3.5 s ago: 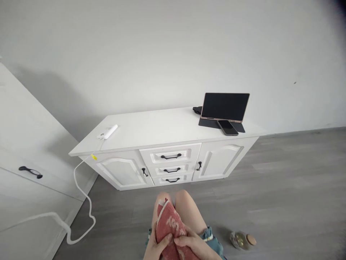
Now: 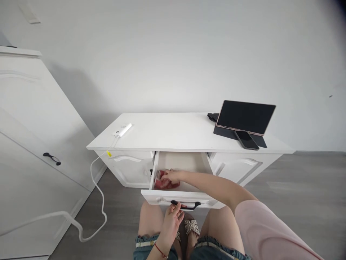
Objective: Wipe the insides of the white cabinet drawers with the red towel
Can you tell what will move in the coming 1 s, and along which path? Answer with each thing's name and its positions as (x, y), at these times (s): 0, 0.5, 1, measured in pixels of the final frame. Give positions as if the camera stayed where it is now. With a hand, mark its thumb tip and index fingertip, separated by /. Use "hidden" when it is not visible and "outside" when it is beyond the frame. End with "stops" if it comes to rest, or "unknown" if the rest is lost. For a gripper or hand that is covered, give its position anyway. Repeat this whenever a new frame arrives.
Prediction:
red patterned towel: (165, 181) (169, 178) (172, 174)

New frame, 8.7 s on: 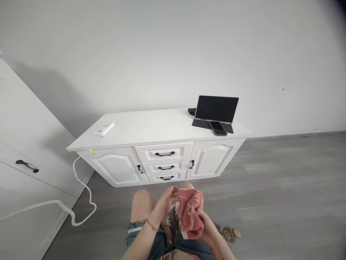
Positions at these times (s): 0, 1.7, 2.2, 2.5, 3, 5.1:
red patterned towel: (190, 212) (193, 206) (175, 173) (184, 171) (186, 169) hidden
white drawer with black handle: (166, 167) (166, 167) (166, 167) (167, 165) (167, 166) (168, 194)
left hand: (171, 186)/(175, 187) (171, 217)/(173, 212) (167, 175)/(166, 172) (163, 167)/(163, 168) (164, 165)/(164, 166) (168, 202)/(168, 203)
right hand: (191, 212)/(190, 210) (195, 201)/(193, 191) (173, 173)/(174, 171) (182, 167)/(182, 168) (185, 165)/(184, 166) unknown

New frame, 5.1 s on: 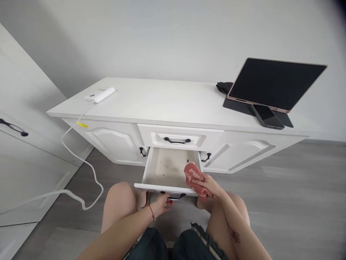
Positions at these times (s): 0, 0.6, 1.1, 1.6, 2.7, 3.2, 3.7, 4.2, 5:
red patterned towel: hidden (160, 170) (161, 156) hidden hidden (176, 162) (175, 176) (187, 169) (162, 167)
white drawer with black handle: (173, 190) (172, 191) (173, 193) (173, 192) (174, 194) (174, 190) (174, 187) (170, 175) (173, 172)

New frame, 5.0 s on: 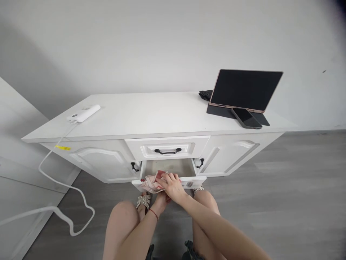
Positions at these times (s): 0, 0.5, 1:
red patterned towel: (156, 182) (151, 181) (172, 181)
right hand: (162, 186)/(155, 178) (154, 191)/(148, 188) (173, 189)/(168, 186)

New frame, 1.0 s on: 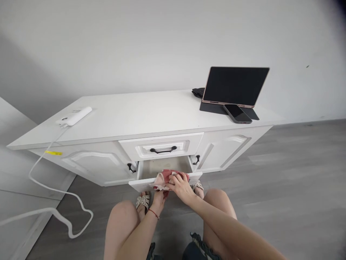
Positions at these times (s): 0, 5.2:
red patterned towel: (169, 180) (198, 167)
white drawer with black handle: (165, 182) (165, 165)
right hand: (170, 187)/(166, 184) (202, 167)/(202, 167)

